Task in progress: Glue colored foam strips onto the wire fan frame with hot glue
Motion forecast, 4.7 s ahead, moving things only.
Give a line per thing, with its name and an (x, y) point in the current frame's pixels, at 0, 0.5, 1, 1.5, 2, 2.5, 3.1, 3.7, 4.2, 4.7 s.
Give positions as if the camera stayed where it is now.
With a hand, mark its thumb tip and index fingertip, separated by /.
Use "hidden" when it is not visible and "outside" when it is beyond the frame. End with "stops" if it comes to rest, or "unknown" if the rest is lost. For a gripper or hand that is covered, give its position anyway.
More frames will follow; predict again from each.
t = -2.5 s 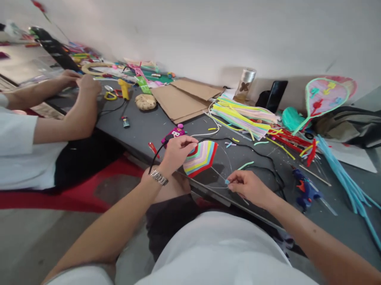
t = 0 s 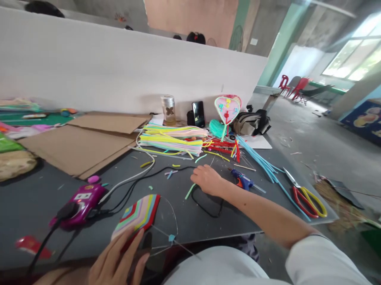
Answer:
striped wire fan frame: (139, 217) (138, 218) (136, 219) (134, 220) (133, 220) (133, 220) (132, 220) (133, 220) (129, 224) (129, 224)
long mint green strip: hidden hidden hidden hidden hidden hidden (182, 138) (168, 122) (139, 207) (174, 235)
short mint green strip: (190, 191) (199, 164) (202, 157) stops
right hand: (197, 180)/(196, 182) (207, 158)/(204, 159) (202, 144)/(200, 146) (188, 152)/(186, 152) (181, 145)/(179, 144) (173, 142)/(173, 139) (170, 143)/(173, 142) (164, 121)/(171, 123) (152, 196)/(157, 201) (156, 252)/(159, 257)

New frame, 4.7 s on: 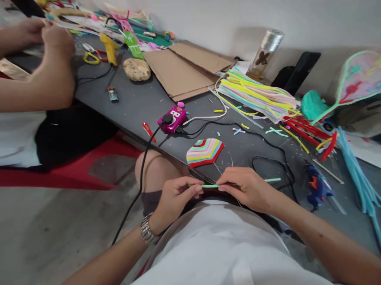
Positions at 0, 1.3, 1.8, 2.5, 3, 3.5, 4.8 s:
striped wire fan frame: (205, 153) (220, 138) (227, 143) (229, 145) (228, 145) (228, 142) (241, 140)
long mint green strip: (238, 184) (259, 162) (252, 169) (252, 167) (248, 168) (251, 167) (257, 167)
left hand: (201, 186)/(201, 188) (204, 148)/(198, 148) (215, 154)/(211, 149) (216, 152)/(208, 154) (215, 150)/(208, 154) (218, 149)/(212, 150) (242, 161)/(238, 157)
right hand: (221, 185)/(221, 190) (259, 163)/(257, 165) (235, 162)/(231, 167) (241, 164)/(233, 167) (237, 165)/(228, 167) (238, 161)/(229, 163) (246, 160)/(240, 166)

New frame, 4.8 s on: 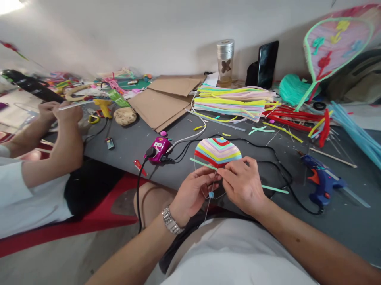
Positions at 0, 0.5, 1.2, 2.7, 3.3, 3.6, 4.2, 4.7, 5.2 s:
striped wire fan frame: (217, 154) (217, 155) (214, 157) (222, 172) (222, 174) (218, 172) (218, 172) (219, 173) (184, 147)
long mint green strip: (238, 177) (237, 182) (236, 183) (235, 204) (224, 201) (223, 199) (222, 198) (222, 199) (203, 168)
left hand: (219, 176)/(216, 172) (215, 172)/(212, 179) (215, 173)/(209, 181) (218, 188)/(212, 192) (216, 185)/(212, 193) (212, 183)/(210, 191) (209, 182)/(207, 191) (211, 183)/(209, 192) (186, 167)/(187, 176)
right hand: (225, 173)/(223, 180) (219, 178)/(216, 180) (220, 178)/(216, 180) (193, 162)/(197, 165) (194, 164)/(190, 167) (194, 159)/(191, 165) (191, 158)/(189, 165) (193, 165)/(189, 166) (204, 198)/(196, 191)

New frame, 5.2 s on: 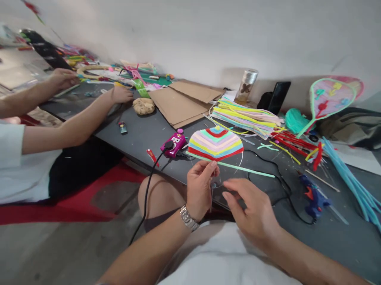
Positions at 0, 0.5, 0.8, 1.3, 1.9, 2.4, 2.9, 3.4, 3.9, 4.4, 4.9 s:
striped wire fan frame: (215, 146) (228, 149) (226, 150) (225, 151) (229, 151) (228, 161) (220, 161) (206, 170) stops
long mint green strip: (231, 166) (255, 168) (254, 168) (262, 163) (267, 165) (262, 170) (244, 171) (229, 173) (228, 173) (230, 172) (232, 172)
left hand: (217, 163)/(214, 171) (234, 170)/(228, 178) (227, 167)/(222, 169) (227, 168)/(227, 172) (215, 167)/(214, 167) (212, 177)/(208, 184) (215, 169)/(206, 176) (194, 183)/(192, 190) (191, 184)/(192, 186) (194, 182)/(194, 185) (194, 183)/(196, 185)
right hand: (232, 191)/(225, 185) (230, 169)/(227, 175) (234, 167)/(232, 176) (235, 167)/(235, 175) (235, 167)/(234, 176) (238, 175)/(237, 182) (238, 171)/(235, 170) (210, 178)/(208, 183) (213, 177)/(208, 182) (220, 174)/(216, 178) (222, 173)/(216, 177)

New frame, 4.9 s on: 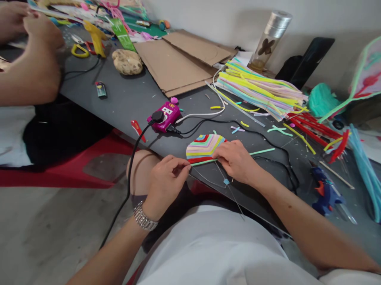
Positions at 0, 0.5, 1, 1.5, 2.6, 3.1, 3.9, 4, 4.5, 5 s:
left hand: (187, 166)/(189, 168) (183, 166)/(187, 166) (186, 164)/(188, 167) (189, 163)/(186, 169) (184, 159)/(186, 164) (183, 160)/(184, 164) (185, 148)/(185, 151) (185, 148)/(185, 150) (204, 162)/(206, 160) (186, 162)/(188, 161)

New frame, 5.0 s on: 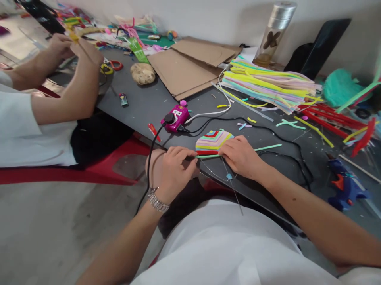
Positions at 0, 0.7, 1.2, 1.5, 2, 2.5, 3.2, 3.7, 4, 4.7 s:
long mint green strip: (238, 153) (240, 153) (241, 151) (244, 151) (246, 149) (243, 149) (238, 137) (237, 132) (235, 130) (244, 134)
left hand: (196, 158)/(197, 156) (196, 156)/(195, 159) (195, 154)/(198, 153) (198, 153)/(201, 149) (203, 153)/(205, 150) (203, 151)/(204, 150) (202, 150)/(203, 152) (202, 150)/(203, 151) (202, 150)/(204, 151) (217, 151)/(221, 151)
right hand: (225, 153)/(221, 157) (227, 154)/(223, 158) (230, 153)/(224, 158) (230, 150)/(226, 155) (232, 146)/(227, 150) (232, 146)/(227, 151) (228, 142)/(226, 148) (224, 142)/(223, 148) (230, 139)/(229, 142) (231, 141)/(230, 145)

